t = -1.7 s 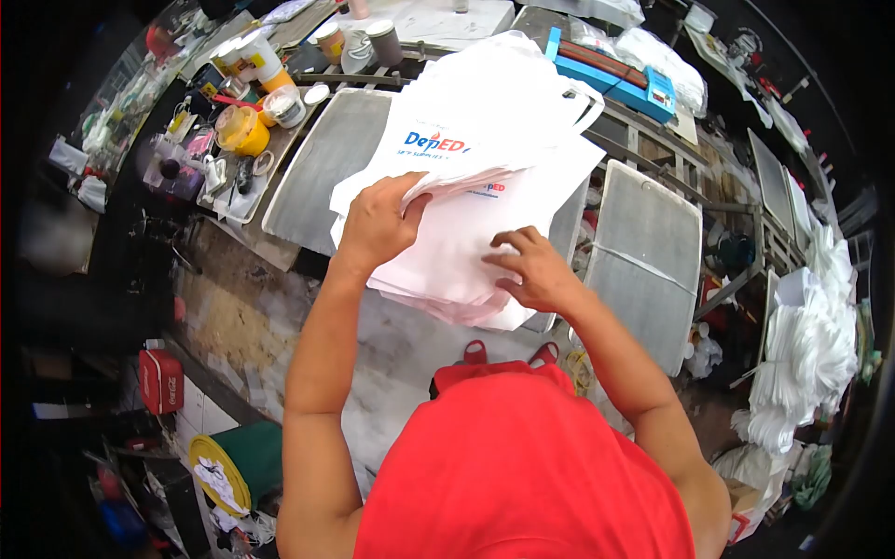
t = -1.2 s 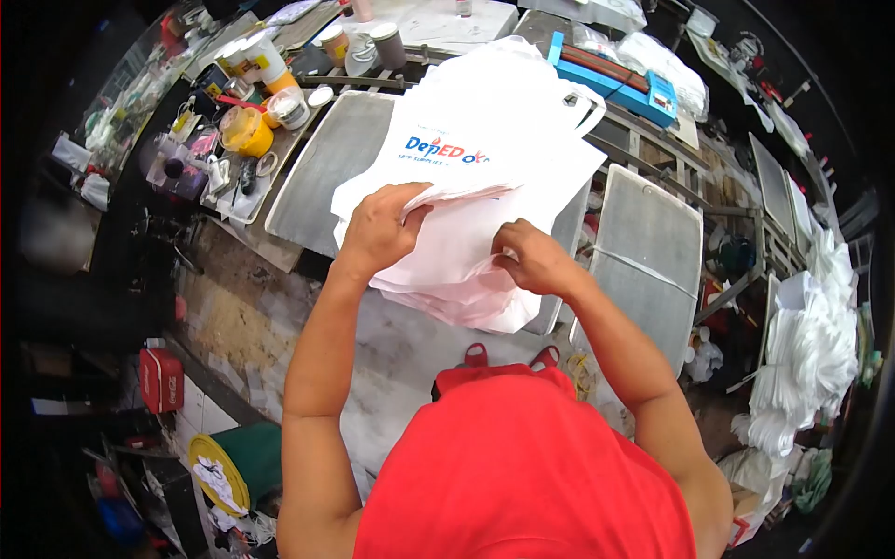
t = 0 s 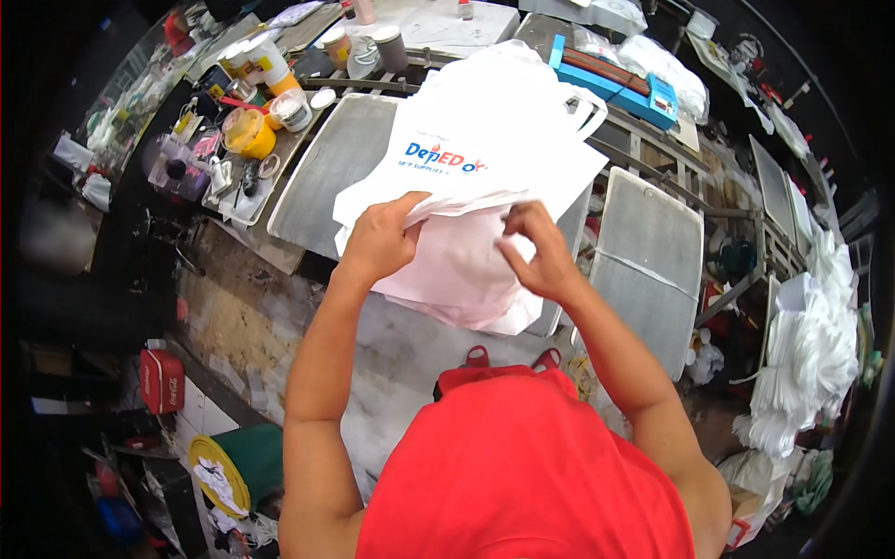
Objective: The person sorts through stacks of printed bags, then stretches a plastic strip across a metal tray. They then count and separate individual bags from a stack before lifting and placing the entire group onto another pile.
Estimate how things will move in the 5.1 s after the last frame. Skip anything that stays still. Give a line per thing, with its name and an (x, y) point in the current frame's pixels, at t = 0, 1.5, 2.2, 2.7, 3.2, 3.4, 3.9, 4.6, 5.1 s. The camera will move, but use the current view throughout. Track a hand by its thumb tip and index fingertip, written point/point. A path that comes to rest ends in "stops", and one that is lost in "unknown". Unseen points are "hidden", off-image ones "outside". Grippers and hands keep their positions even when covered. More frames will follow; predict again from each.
left hand: (421, 220)/(425, 194) (427, 220)/(432, 192) (430, 219)/(430, 191) (432, 214)/(435, 184) (452, 223)/(449, 190) (448, 220)/(446, 188) (449, 222)/(451, 191) (440, 219)/(443, 183) (445, 221)/(452, 191)
right hand: (498, 249)/(505, 228) (502, 274)/(506, 250) (520, 268)/(505, 257) (524, 270)/(511, 251) (511, 236)/(507, 229) (521, 233)/(516, 219) (516, 228)/(515, 222) (533, 266)/(522, 258) (534, 276)/(529, 265)

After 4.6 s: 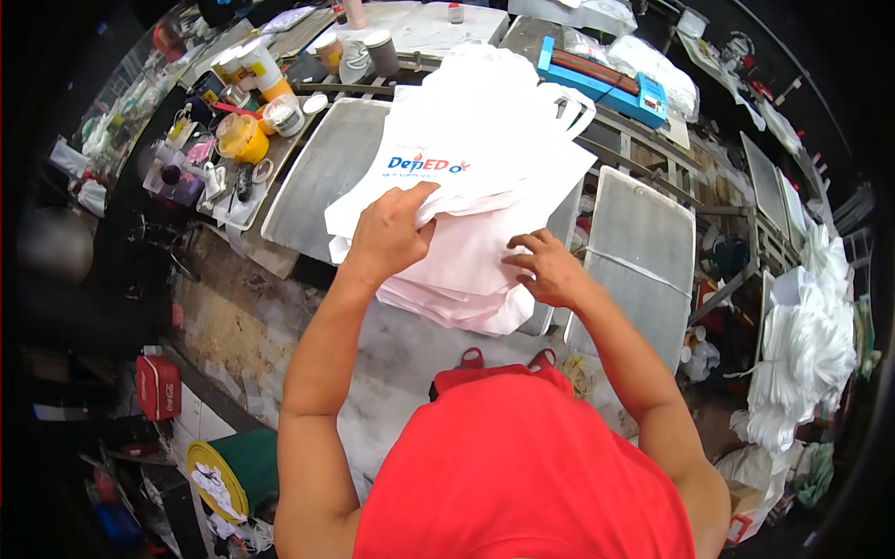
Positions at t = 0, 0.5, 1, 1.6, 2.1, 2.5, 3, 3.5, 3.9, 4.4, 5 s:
right hand: (522, 264)/(511, 256) (523, 274)/(518, 263) (520, 260)/(518, 248) (515, 260)/(507, 251) (510, 261)/(511, 237) (511, 227)/(516, 215) (503, 234)/(497, 232) (488, 267)/(478, 249) (491, 226)/(501, 206) (506, 203)/(511, 197) (490, 222)/(496, 211)

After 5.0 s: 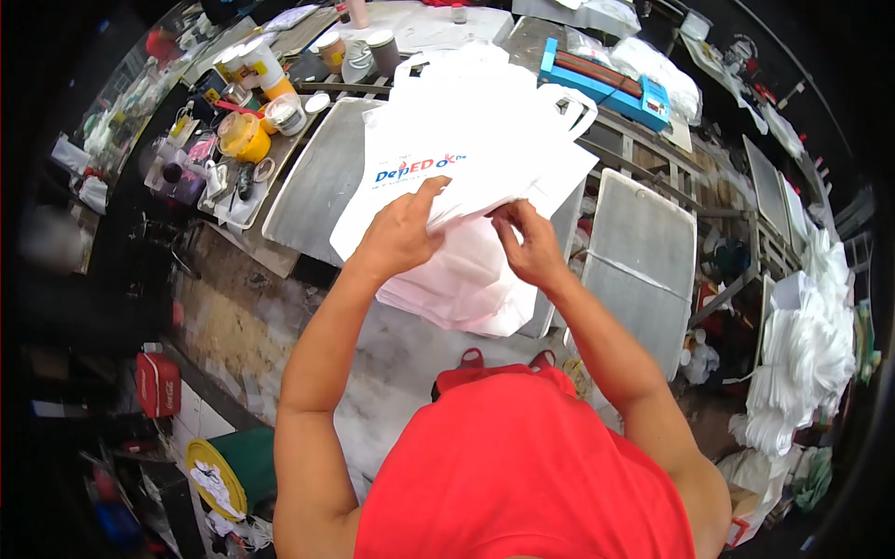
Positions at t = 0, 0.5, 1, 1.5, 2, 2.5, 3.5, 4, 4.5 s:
bunch of white printed tote bags: (443, 148) (439, 150) (437, 150) (435, 148) (437, 172) (456, 179) (646, 177) (668, 281) (828, 344)
left hand: (434, 223)/(442, 178) (434, 229)/(441, 187) (424, 223)/(438, 181) (418, 219)/(430, 176) (445, 258)/(463, 235) (423, 243)/(411, 207) (500, 141)/(534, 126) (635, 244)/(626, 206) (767, 430)/(835, 382)
right hand: (491, 226)/(497, 214) (491, 217)/(493, 209) (497, 248)/(490, 241) (495, 227)/(492, 219) (566, 166)/(510, 166) (515, 186)/(513, 186) (730, 240)/(719, 201) (718, 324)/(708, 301) (769, 377)/(773, 356)

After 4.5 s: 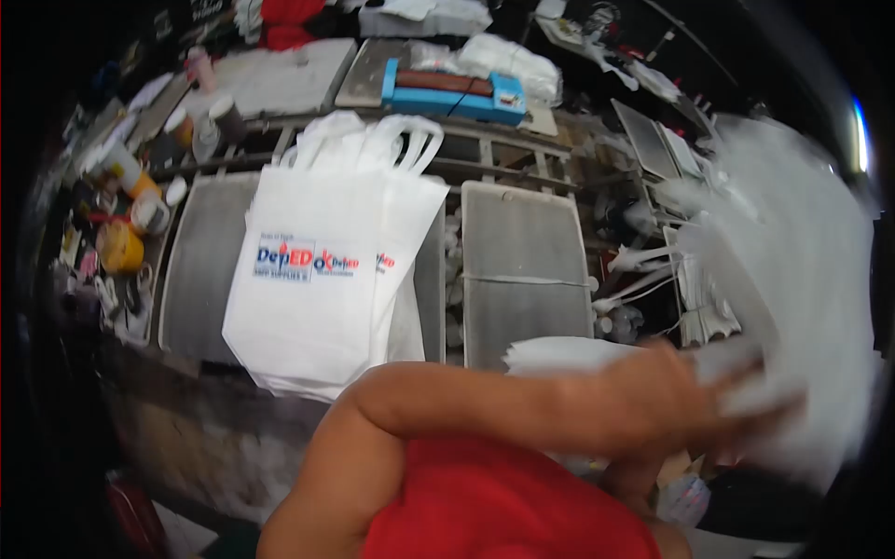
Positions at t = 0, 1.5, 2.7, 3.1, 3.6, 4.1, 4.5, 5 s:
bunch of white printed tote bags: (748, 314) (627, 277) (549, 304) (536, 291) (535, 292) (529, 295) (532, 290) (534, 285)
left hand: (678, 457)/(758, 393) (570, 300)/(565, 248) (525, 262)/(512, 258) (501, 260)/(484, 259) (504, 340)/(478, 319) (497, 342)/(475, 325) (501, 324)/(482, 322) (501, 320)/(480, 326)
right hand: (690, 349)/(689, 324) (655, 324)/(649, 312) (601, 279)/(603, 273) (581, 266)/(584, 264) (582, 322)/(587, 311) (583, 326)/(589, 313) (583, 322)/(588, 312) (586, 324)/(586, 325)

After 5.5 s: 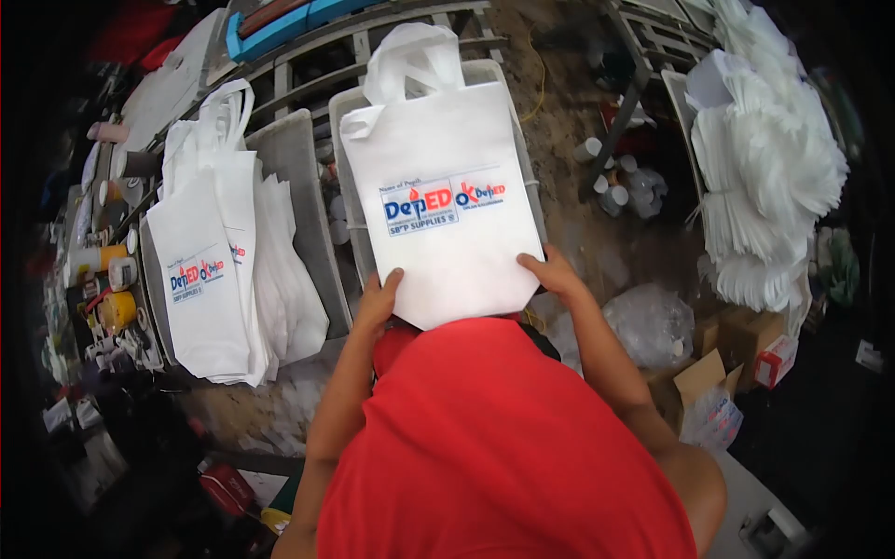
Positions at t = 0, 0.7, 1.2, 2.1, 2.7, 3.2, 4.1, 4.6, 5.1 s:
bunch of white printed tote bags: (204, 273) (204, 273) (204, 273) (203, 271) (199, 265) (185, 271) (182, 266) (186, 269) (180, 282)
left hand: (397, 268)/(390, 269) (400, 264)/(385, 257) (285, 322)/(275, 298) (222, 338)/(205, 314) (240, 355)/(225, 325) (170, 327)/(171, 313) (216, 325)/(199, 305) (226, 346)/(211, 323) (217, 349)/(203, 327)
right hand: (519, 254)/(531, 247) (518, 253)/(524, 239) (501, 223)/(521, 203) (217, 186)/(221, 182) (251, 294)/(258, 265) (245, 330)/(226, 319) (251, 333)/(243, 324) (252, 333)/(246, 324) (223, 332)/(220, 326)

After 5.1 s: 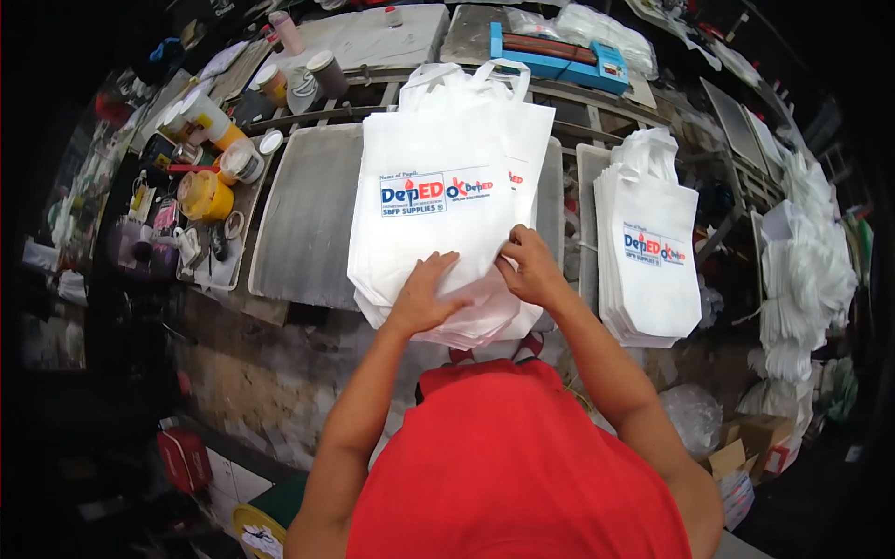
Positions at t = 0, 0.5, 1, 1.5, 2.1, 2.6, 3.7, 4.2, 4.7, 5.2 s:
bunch of white printed tote bags: (436, 193) (429, 188) (426, 189) (421, 184) (429, 190) (415, 164) (456, 185) (444, 178) (391, 160) (425, 192)
left hand: (453, 282)/(453, 250) (419, 249)/(417, 242) (426, 263)/(426, 240) (412, 257)/(410, 241) (433, 275)/(436, 242) (401, 247)/(412, 216) (459, 276)/(450, 238) (424, 256)/(433, 230) (369, 236)/(366, 206) (415, 270)/(427, 242)
right hand: (498, 262)/(494, 256) (503, 270)/(498, 264) (486, 235)/(487, 225) (492, 251)/(504, 251) (485, 230)/(484, 227) (500, 284)/(492, 274) (499, 247)/(495, 236) (503, 274)/(499, 263) (499, 270)/(513, 231) (504, 318)/(496, 302)

